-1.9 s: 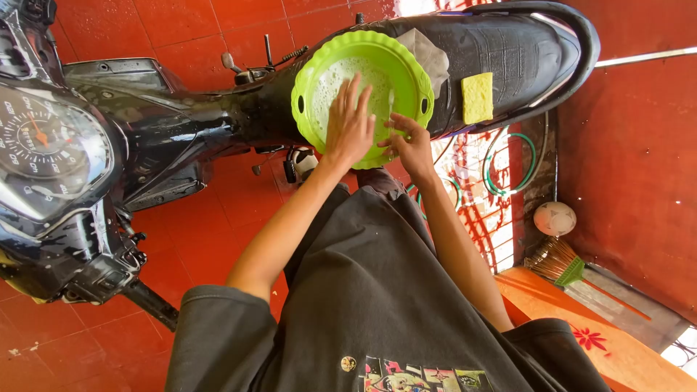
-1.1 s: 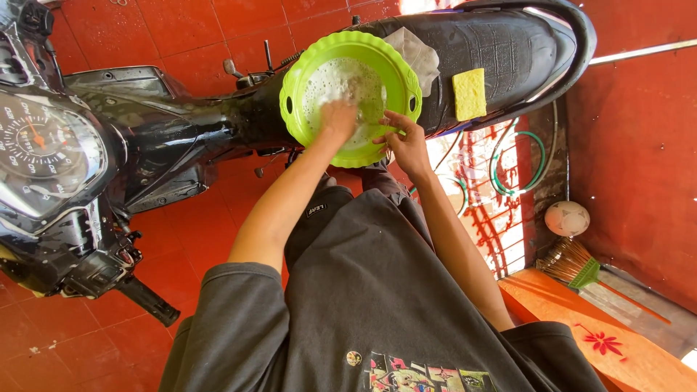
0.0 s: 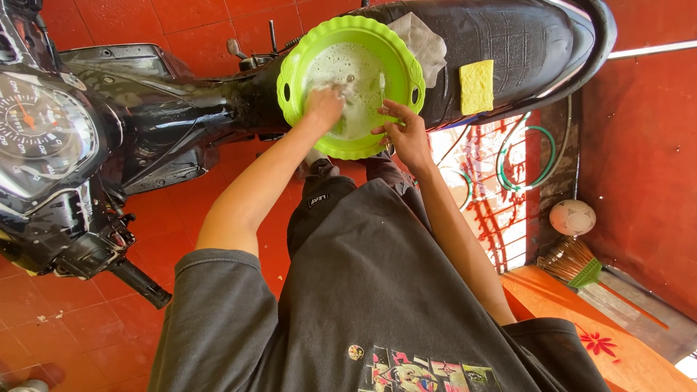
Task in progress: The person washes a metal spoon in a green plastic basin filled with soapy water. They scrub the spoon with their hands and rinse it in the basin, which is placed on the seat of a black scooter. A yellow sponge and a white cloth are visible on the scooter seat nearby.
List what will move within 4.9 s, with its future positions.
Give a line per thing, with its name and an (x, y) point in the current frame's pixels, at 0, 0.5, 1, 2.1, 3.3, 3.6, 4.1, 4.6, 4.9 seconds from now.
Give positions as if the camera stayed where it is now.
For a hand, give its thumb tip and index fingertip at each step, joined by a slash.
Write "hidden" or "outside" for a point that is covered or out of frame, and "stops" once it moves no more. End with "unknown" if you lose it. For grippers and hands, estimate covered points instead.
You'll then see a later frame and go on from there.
small spoon-like utensil with a pale head: (382, 96) (382, 93) (382, 92) (381, 90) (369, 100) (369, 118) (363, 126) (357, 124) (354, 129)
left hand: (340, 96)/(337, 103) (335, 113)/(336, 123) (330, 108)/(333, 113) (347, 134)/(346, 134) (346, 157)/(347, 146) (341, 149)/(347, 149) (349, 156)/(352, 115) (344, 148)/(339, 101) (340, 154)/(332, 114)
right hand: (389, 125)/(386, 101) (388, 123)/(384, 99) (387, 123)/(384, 99) (388, 120)/(385, 96) (393, 123)/(382, 100) (393, 129)/(382, 126) (388, 134)/(380, 131) (380, 129)/(375, 131) (372, 134)/(362, 136)

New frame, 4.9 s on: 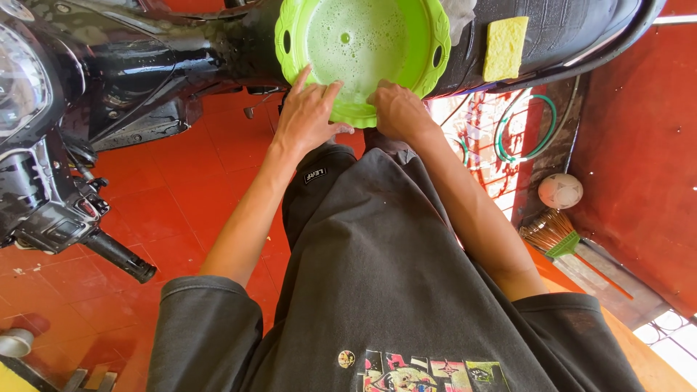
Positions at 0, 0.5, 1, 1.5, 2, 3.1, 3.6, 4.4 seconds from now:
small spoon-like utensil with a pale head: (363, 98) (364, 89) (358, 86) (387, 57) (373, 51) (382, 47) (383, 42) (390, 35)
left hand: (346, 125)/(339, 79) (349, 131)/(340, 81) (349, 131)/(338, 79) (363, 149)/(357, 84) (369, 144)/(370, 96) (375, 142)/(374, 77) (369, 135)/(378, 94) (375, 97)/(359, 70)
right hand: (384, 105)/(372, 106) (384, 95)/(371, 92) (383, 94)/(358, 94) (415, 74)/(405, 68) (392, 67)/(387, 50) (400, 66)/(393, 48) (402, 65)/(397, 47) (412, 62)/(407, 41)

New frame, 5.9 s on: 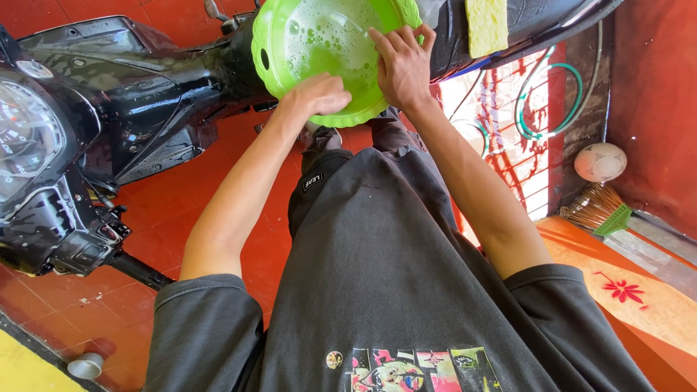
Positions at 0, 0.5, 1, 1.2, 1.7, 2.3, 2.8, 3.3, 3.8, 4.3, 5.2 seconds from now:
small spoon-like utensil with a pale head: (356, 25) (354, 25) (353, 25) (353, 25) (352, 25) (349, 27) (350, 25) (351, 27) (353, 34) (355, 31) (350, 44)
left hand: (339, 98)/(329, 110) (351, 98)/(337, 116) (350, 78)/(338, 99) (357, 85)/(359, 60) (348, 82)/(325, 108) (365, 95)/(364, 101) (345, 91)/(315, 116) (359, 98)/(332, 117) (344, 78)/(322, 52) (341, 87)/(327, 80) (328, 25)/(335, 39)
right hand: (380, 49)/(372, 27) (380, 49)/(372, 27) (380, 50)/(371, 29) (379, 48)/(369, 26) (377, 47)/(369, 27) (374, 51)/(364, 30) (376, 48)/(367, 28) (376, 50)/(366, 29) (375, 53)/(366, 34) (378, 53)/(369, 32) (371, 52)/(357, 44)

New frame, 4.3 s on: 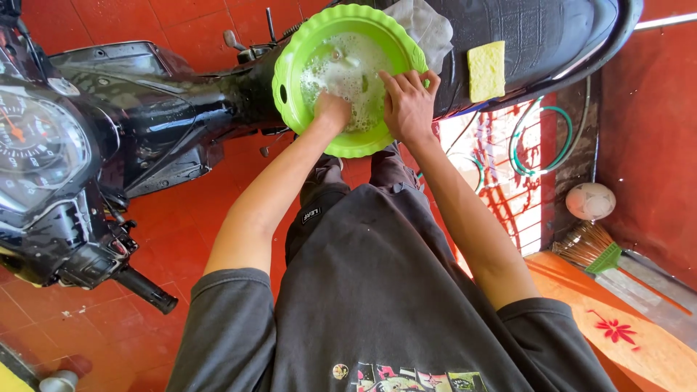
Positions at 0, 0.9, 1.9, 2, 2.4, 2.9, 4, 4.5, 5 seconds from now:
left hand: (349, 115)/(336, 108) (343, 61)/(348, 73) (365, 105)/(357, 90) (344, 119)/(355, 117) (372, 137)/(369, 137) (344, 112)/(331, 79) (338, 111)/(353, 97) (372, 130)/(350, 149) (341, 133)/(328, 141)
right hand: (389, 90)/(382, 72) (383, 89)/(370, 81) (385, 88)/(375, 81) stops

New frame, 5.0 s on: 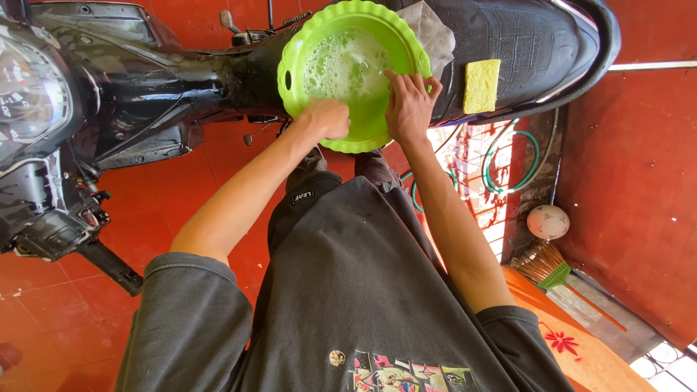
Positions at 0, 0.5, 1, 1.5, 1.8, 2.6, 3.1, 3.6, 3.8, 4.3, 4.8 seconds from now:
small spoon-like utensil with a pale head: (372, 66) (370, 67) (371, 67) (375, 67) (375, 70) (400, 61) (403, 65) (397, 68) (394, 70) stops
left hand: (341, 125)/(328, 132) (333, 123)/(335, 131) (346, 132)/(347, 142) (390, 117)/(388, 89) (382, 115)/(387, 93) (391, 129)/(380, 125) (387, 97)/(380, 73) (365, 113)/(348, 82) (365, 119)/(349, 96) (372, 90)/(355, 70) (353, 112)/(346, 119)
right hand: (392, 83)/(388, 72) (391, 82)/(385, 71) (392, 83)/(385, 71) (395, 86)/(390, 70) (392, 85)/(385, 75) (416, 78)/(409, 66) (421, 86)/(415, 74) (415, 87)/(409, 74) (412, 87)/(405, 77) stops

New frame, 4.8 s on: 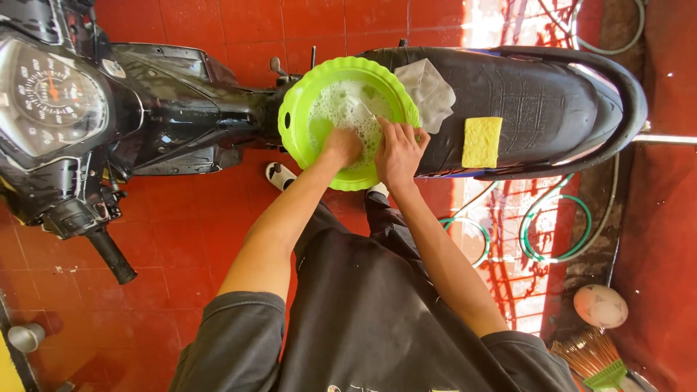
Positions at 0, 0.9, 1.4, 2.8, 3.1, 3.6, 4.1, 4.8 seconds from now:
left hand: (354, 146)/(348, 152) (367, 136)/(367, 116) (368, 151)/(378, 134) (361, 174)/(357, 178) (358, 135)/(347, 133) (376, 145)/(368, 142) (341, 147)/(334, 150) (378, 179)/(383, 168)

